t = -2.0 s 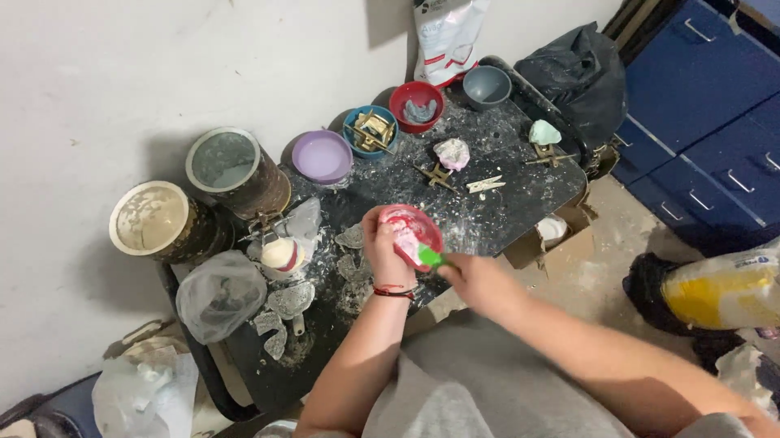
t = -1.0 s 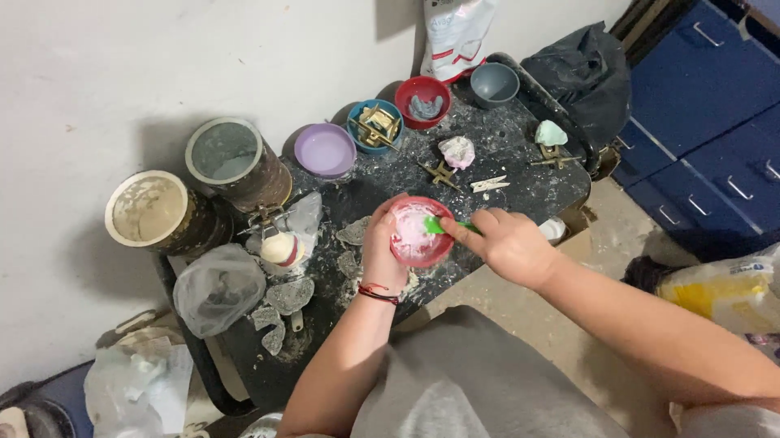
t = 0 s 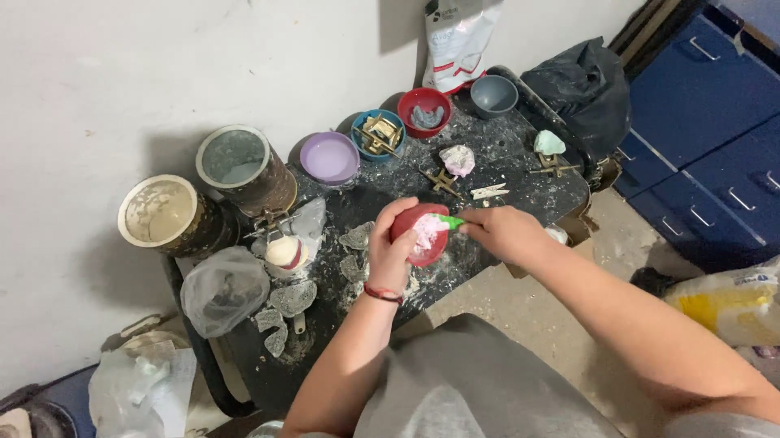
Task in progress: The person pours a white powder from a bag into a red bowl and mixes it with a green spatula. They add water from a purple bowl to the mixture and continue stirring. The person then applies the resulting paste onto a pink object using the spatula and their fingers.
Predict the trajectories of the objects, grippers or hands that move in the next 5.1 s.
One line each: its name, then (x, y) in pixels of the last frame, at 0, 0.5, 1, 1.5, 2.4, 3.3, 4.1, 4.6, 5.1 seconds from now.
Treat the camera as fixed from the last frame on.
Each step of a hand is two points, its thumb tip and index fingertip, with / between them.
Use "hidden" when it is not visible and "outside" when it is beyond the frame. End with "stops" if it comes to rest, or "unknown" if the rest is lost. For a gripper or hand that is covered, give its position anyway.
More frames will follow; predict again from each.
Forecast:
red mixing bowl: (420, 234) (419, 236) (422, 229) (415, 225) (419, 224) (414, 238) (424, 224) (428, 224) (437, 232)
green spatula: (451, 221) (449, 229) (450, 236) (437, 268) (445, 223) (436, 262) (438, 271) (441, 238) (461, 200)
left hand: (423, 233)/(419, 201) (412, 228)/(391, 214) (409, 224)/(393, 209) (404, 217)/(395, 189) (417, 219)/(409, 189) (408, 228)/(387, 212) (418, 220)/(402, 191) (430, 224)/(419, 190) (442, 223)/(435, 196)
right hand: (463, 228)/(461, 219) (462, 245)/(461, 230) (451, 250)/(455, 237) (436, 280)/(422, 257) (461, 228)/(456, 215) (439, 277)/(438, 268) (439, 286)/(424, 264) (456, 257)/(453, 247) (484, 198)/(476, 186)

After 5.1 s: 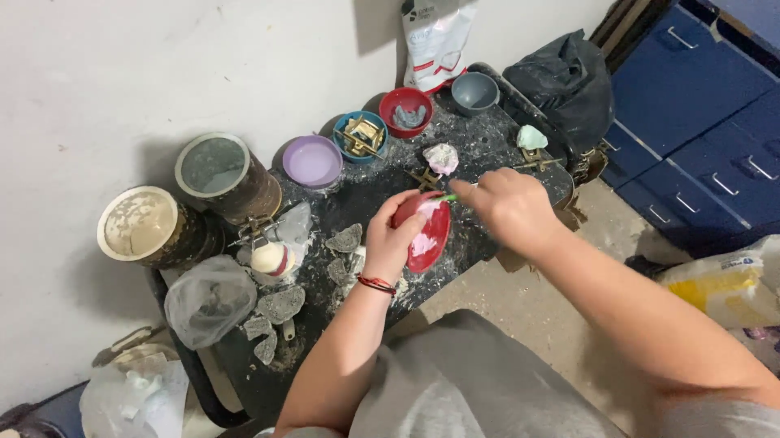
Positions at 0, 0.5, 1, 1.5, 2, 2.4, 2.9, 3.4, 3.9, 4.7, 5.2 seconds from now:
red mixing bowl: (423, 231) (434, 230) (411, 230) (417, 230) (424, 227) (419, 232) (444, 237) (438, 232) (445, 225) (427, 223) (433, 221)
green spatula: (446, 198) (453, 196) (421, 261) (454, 228) (450, 231) (476, 224) (471, 212) (462, 221) (437, 231) (431, 223) (436, 235)
left hand: (428, 222)/(420, 195) (432, 219)/(417, 203) (381, 237)/(382, 206) (381, 206)/(404, 204) (403, 211)/(404, 199) (407, 217)/(404, 201) (449, 257)/(434, 192) (421, 229)/(420, 198) (424, 205)/(432, 187) (414, 210)/(414, 185) (419, 209)/(419, 183)
right hand: (468, 196)/(460, 185) (470, 196)/(460, 188) (431, 269)/(422, 280) (492, 227)/(460, 219) (470, 238)/(464, 237) (501, 234)/(495, 221) (486, 212)/(483, 203) (491, 230)/(491, 222) (468, 257)/(460, 244) (464, 251)/(458, 232) (469, 244)/(458, 236)

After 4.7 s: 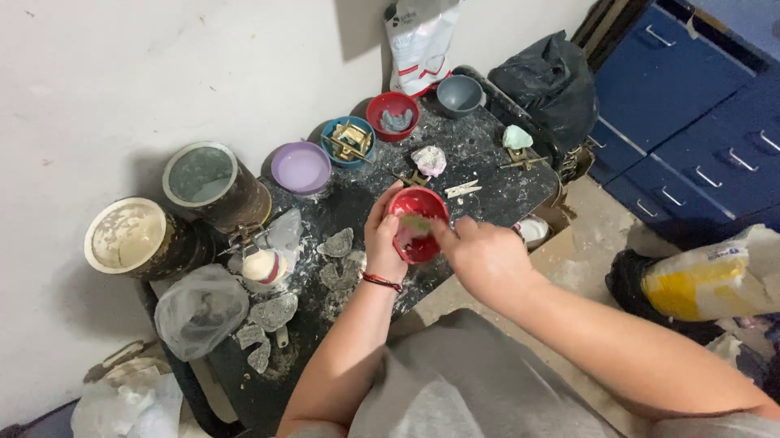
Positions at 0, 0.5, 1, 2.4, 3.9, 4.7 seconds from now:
red mixing bowl: (417, 224) (422, 222) (430, 225) (438, 225) (429, 219) (429, 219)
green spatula: (420, 224) (425, 235) (439, 225) (487, 246) (457, 240) (450, 238)
perforated metal impression tray: (334, 275) (334, 275) (334, 275) (334, 275) (415, 257) (420, 237)
left hand: (403, 211)/(402, 187) (408, 210)/(407, 184) (419, 215)/(416, 187) (417, 224)/(420, 205) (409, 272)/(415, 275) (409, 252)/(419, 257)
right hand: (453, 250)/(447, 232) (458, 242)/(447, 235) (469, 233)/(464, 229) (497, 257)/(482, 260) (439, 257)/(447, 262) (466, 248)/(462, 222)

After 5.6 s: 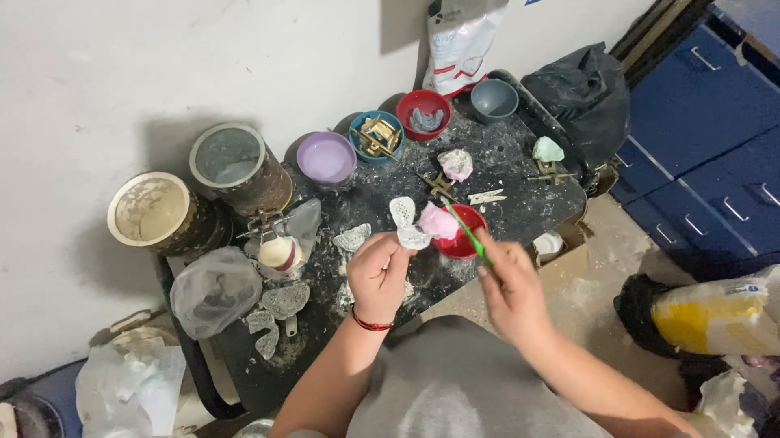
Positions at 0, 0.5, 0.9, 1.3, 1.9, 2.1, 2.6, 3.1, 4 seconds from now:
green spatula: (470, 237) (451, 267) (477, 227) (466, 233) (495, 221) (482, 241) (491, 244) (493, 225) (478, 234)
perforated metal impression tray: (418, 226) (409, 218) (426, 233) (428, 262) (434, 244) (419, 224) (449, 258) (434, 260) (416, 226)
left hand: (407, 237)/(416, 251) (393, 226)/(393, 221) (405, 241)/(408, 251) (413, 260)/(416, 274) (419, 253)/(422, 272) (407, 243)/(416, 247) (425, 262)/(432, 273) (420, 266)/(422, 276) (401, 240)/(411, 245)
right hand: (483, 269)/(480, 234) (467, 295)/(445, 271) (511, 243)/(481, 224) (500, 241)/(482, 227) (536, 236)/(520, 220) (519, 254)/(499, 242) (533, 226)/(497, 232) (529, 234)/(514, 221) (521, 232)/(492, 219)

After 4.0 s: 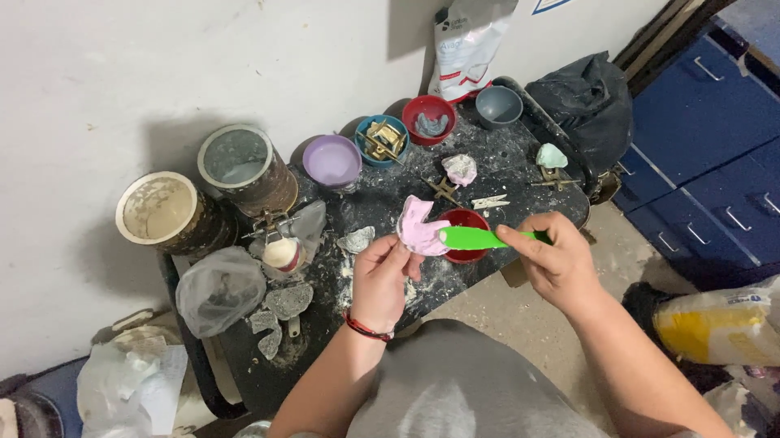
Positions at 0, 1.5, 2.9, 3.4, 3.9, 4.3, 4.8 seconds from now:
green spatula: (483, 238) (478, 221) (499, 233) (468, 250) (462, 234) (487, 227) (487, 227)
perforated metal impression tray: (420, 230) (458, 263) (437, 226) (412, 218) (431, 220) (468, 223) (527, 214)
left hand: (406, 243)/(416, 248) (445, 267)/(447, 278) (424, 242)/(433, 248) (400, 238)/(408, 236) (425, 240)/(430, 244) (461, 241)/(455, 242) (489, 230)/(487, 229)
right hand: (525, 236)/(496, 224) (493, 251)/(490, 218) (504, 261)/(508, 229) (488, 278)/(481, 248) (467, 246)/(462, 228) (462, 251)/(462, 238) (520, 225)/(523, 213)

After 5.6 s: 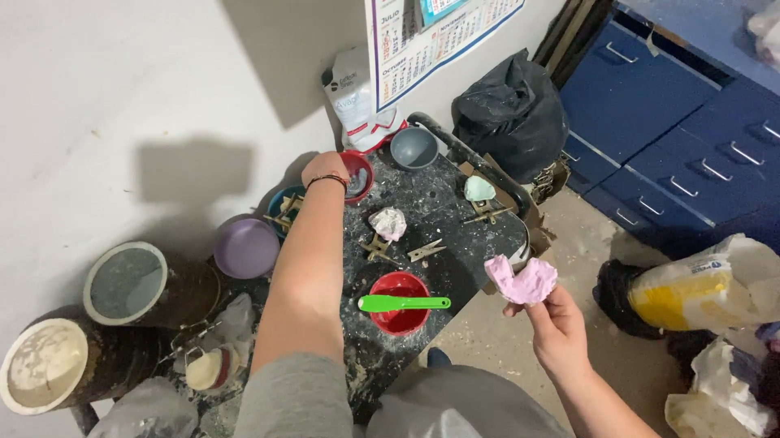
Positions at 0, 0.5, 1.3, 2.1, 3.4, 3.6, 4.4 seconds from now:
perforated metal impression tray: (522, 281) (513, 283) (510, 278) (376, 309) (370, 340) (374, 334) (398, 350)
gray dental arch model: (357, 183) (353, 175) (352, 170) hidden hidden hidden (396, 336)
left hand: (338, 176)/(339, 177) (347, 166)/(344, 162) (346, 165)/(339, 167) (348, 280)/(360, 269) (373, 346)/(350, 304) (368, 353)/(342, 307) (387, 373)/(352, 335)
right hand: (529, 298)/(520, 282) (525, 301)/(514, 287) (518, 300)/(523, 298) (406, 320)/(403, 324) (381, 378)/(377, 377) (411, 350)/(399, 332) (412, 358)/(413, 317)

